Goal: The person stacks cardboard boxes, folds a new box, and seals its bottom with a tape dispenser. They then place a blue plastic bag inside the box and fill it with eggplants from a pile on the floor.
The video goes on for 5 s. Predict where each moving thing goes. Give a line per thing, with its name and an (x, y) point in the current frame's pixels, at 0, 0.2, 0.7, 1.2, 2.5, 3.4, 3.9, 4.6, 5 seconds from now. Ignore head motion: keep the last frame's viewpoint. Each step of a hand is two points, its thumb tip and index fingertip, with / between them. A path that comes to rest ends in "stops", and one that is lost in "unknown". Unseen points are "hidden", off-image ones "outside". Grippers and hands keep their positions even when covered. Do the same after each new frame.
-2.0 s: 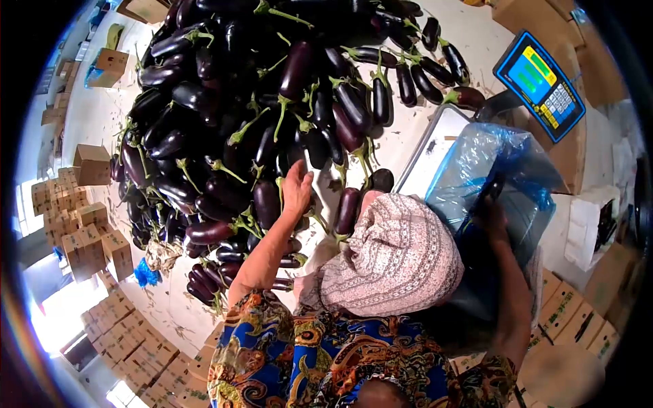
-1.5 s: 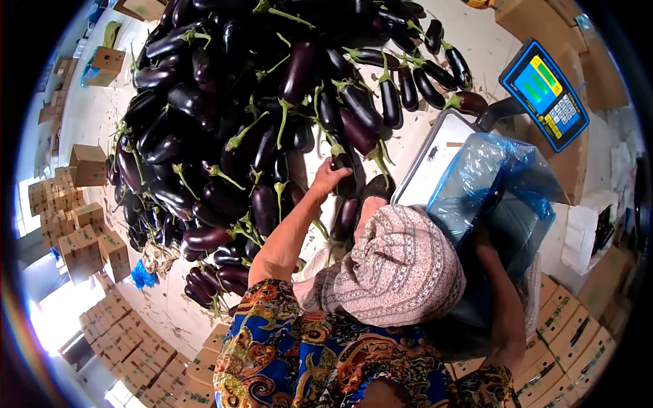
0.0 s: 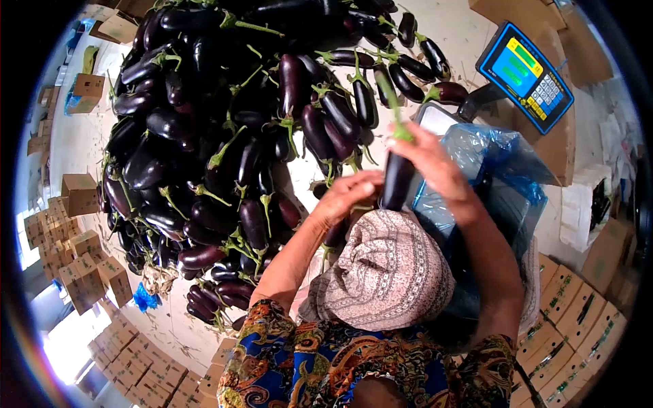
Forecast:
dark eggplant with long stem: (398, 177) (493, 190) (473, 224) hidden hidden hidden hidden hidden hidden
dark eggplant with green stem: hidden (336, 194) (336, 194) (336, 194) (324, 184) (506, 228) (465, 199) hidden hidden
slender dark eggplant: hidden hidden hidden hidden hidden hidden (280, 177) (313, 158) (383, 88)
left hand: (374, 188)/(379, 178) (322, 178)/(321, 171) (321, 173)/(327, 148) (327, 142)/(342, 128) (325, 199)/(319, 179) (460, 203)/(466, 179) (303, 205)/(302, 194) (308, 181)/(294, 171) (295, 162)/(287, 152)
right hand: (396, 142)/(390, 138) (503, 148)/(503, 130) (465, 212)/(476, 205) (452, 221)/(458, 221) (441, 233)/(442, 230) (510, 225)/(514, 203) (448, 219)/(456, 211) (459, 224)/(466, 217) (473, 223)/(472, 221)

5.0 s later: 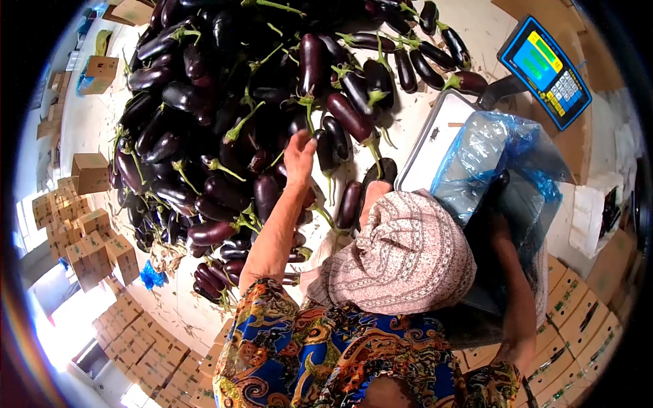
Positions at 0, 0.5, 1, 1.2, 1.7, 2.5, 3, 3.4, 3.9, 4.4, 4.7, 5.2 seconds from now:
small black eggplant: (324, 151) (333, 137) (390, 84) (390, 84) hidden hidden hidden hidden hidden hidden hidden hidden
glossy dark purple eggplant: (357, 93) (357, 93) (357, 93) (365, 85) (376, 109) (519, 192) (494, 179) (495, 182) hidden hidden hidden hidden
small dark purple eggplant: (334, 49) (334, 49) (334, 49) (334, 49) (334, 49) (334, 49) (334, 49) (334, 49) (333, 44) (376, 53) (399, 21) (399, 21)
long reddish-purple eggplant: (311, 63) (311, 63) (311, 63) (311, 63) (311, 63) (311, 63) (311, 63) (311, 63) (311, 63) (311, 63) (311, 57) (370, 57)
left hand: (316, 142)/(308, 131) (343, 146)/(337, 150) (374, 98)/(346, 85) (376, 91)/(351, 88) (382, 109)/(366, 95) (423, 155)/(430, 132) (373, 151)/(375, 143) (357, 94)/(348, 79) (356, 54)/(319, 46) (372, 74)/(378, 64) (339, 74)/(318, 51) (373, 68)/(367, 65)
right hand: (490, 218)/(489, 216) (482, 217)/(481, 206) (481, 220)/(484, 210) (481, 221)/(483, 211) (480, 219)/(486, 214) (526, 232)/(517, 205) (492, 194)/(488, 186) (470, 197)/(478, 183) (469, 206)/(476, 184) (471, 198)/(477, 187) (462, 212)/(470, 197) (472, 203)/(475, 198)

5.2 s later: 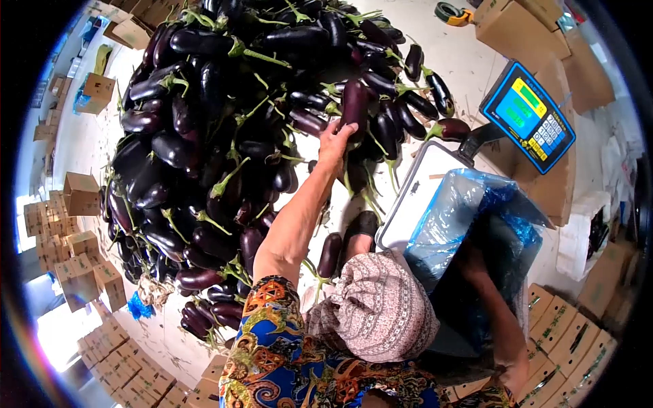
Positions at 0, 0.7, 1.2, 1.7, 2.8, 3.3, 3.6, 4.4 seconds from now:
long reddish-purple eggplant: (354, 109) (410, 104) stops
large dark eggplant: hidden (349, 137) (372, 136) (476, 158) (497, 256) (475, 246) stops
long black eggplant: hidden hidden hidden hidden hidden (219, 210) (219, 210) (295, 186)
left hand: (355, 126)/(349, 120) (338, 122)/(335, 110) (348, 128)/(353, 124) (422, 243)/(442, 237) (356, 223)/(360, 217) (346, 246)/(348, 241) (286, 222)/(285, 211) (269, 181)/(268, 174)
right hand: (452, 253)/(455, 247) (458, 257)/(461, 246) (455, 264)/(457, 251) (486, 248)/(487, 212) (479, 240)/(485, 230) (468, 235)/(473, 230) (523, 222)/(517, 224) (496, 260)/(491, 255)

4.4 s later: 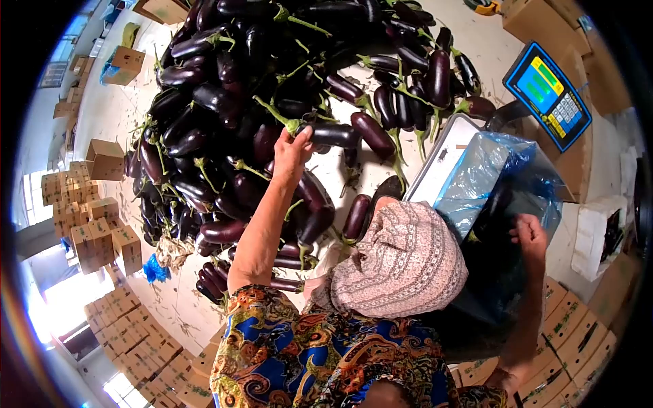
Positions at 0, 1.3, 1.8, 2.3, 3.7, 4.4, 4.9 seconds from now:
long black eggplant: (332, 136) (291, 137) (291, 137) (299, 135) (347, 123) (350, 70) hidden
plump purple eggplant: hidden (330, 145) (348, 144) (375, 163) stops
left hand: (308, 128)/(307, 123) (306, 150)/(331, 148) (328, 146)/(349, 143) (305, 144)/(295, 124) (345, 129)/(351, 113) (337, 100)/(336, 95) (340, 128)/(331, 111)
right hand: (519, 223)/(514, 218) (486, 232)/(484, 227) (483, 230)/(483, 223) (481, 235)/(482, 226) (484, 235)/(483, 226) (483, 236)/(482, 226) (481, 240)/(481, 227)

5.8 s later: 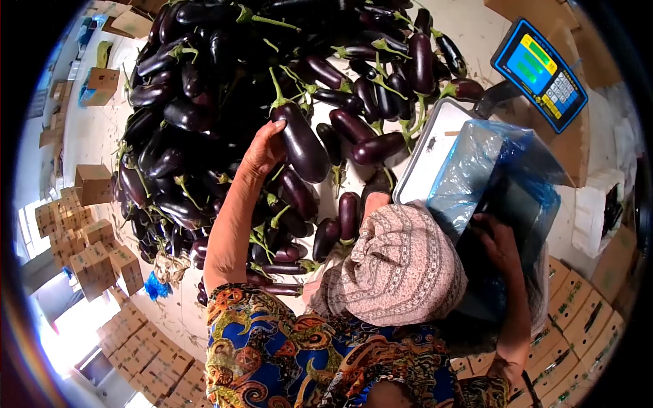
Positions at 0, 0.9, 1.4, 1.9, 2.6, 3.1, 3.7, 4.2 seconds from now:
large glossy purple eggplant: (302, 143) (493, 218) (367, 105) hidden hidden hidden hidden hidden
short dark purple eggplant: (325, 239) hidden hidden (314, 226) (313, 107) stops
slim dark eggplant: hidden hidden hidden (282, 214) (281, 214) (287, 183) (351, 189) (351, 189)
narrow black eggplant: (330, 143) (330, 143) (330, 143) (330, 143) (330, 143) (330, 143) (307, 135) (377, 104)
left hand: (283, 120)/(295, 120) (529, 199)/(515, 162) (363, 82)/(347, 62) (319, 239)/(301, 220) (297, 225)/(280, 225) (292, 180)/(300, 183) (323, 146)/(299, 135) (378, 113)/(359, 68)
right hand: (483, 232)/(478, 216) (528, 223)/(528, 210) (502, 241)/(505, 225) (491, 234)/(489, 223) (483, 231)/(484, 220) (482, 227)/(482, 217) (476, 233)/(478, 220) (499, 230)/(511, 188)

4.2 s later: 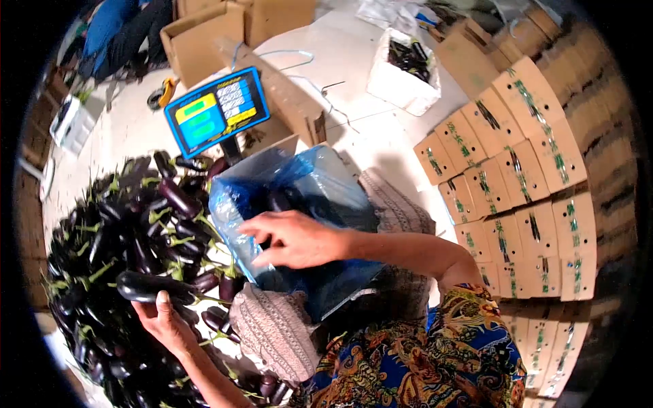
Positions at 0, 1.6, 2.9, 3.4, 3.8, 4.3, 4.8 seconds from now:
dark long-stemmed eggplant: hidden hidden (216, 364) (212, 361) (177, 348) (168, 256) (208, 236)
left hand: (160, 291)/(138, 278) (214, 358)/(218, 360) (223, 362)/(217, 367) (215, 365)/(204, 352) (183, 352)/(167, 338) (146, 277)/(154, 248) (247, 345)/(231, 344)
right hand: (259, 265)/(246, 230) (391, 152)/(382, 140) (313, 235)/(309, 231) (316, 234)/(312, 232) (291, 235)/(284, 229) (214, 282)/(201, 270) (241, 232)/(234, 245)

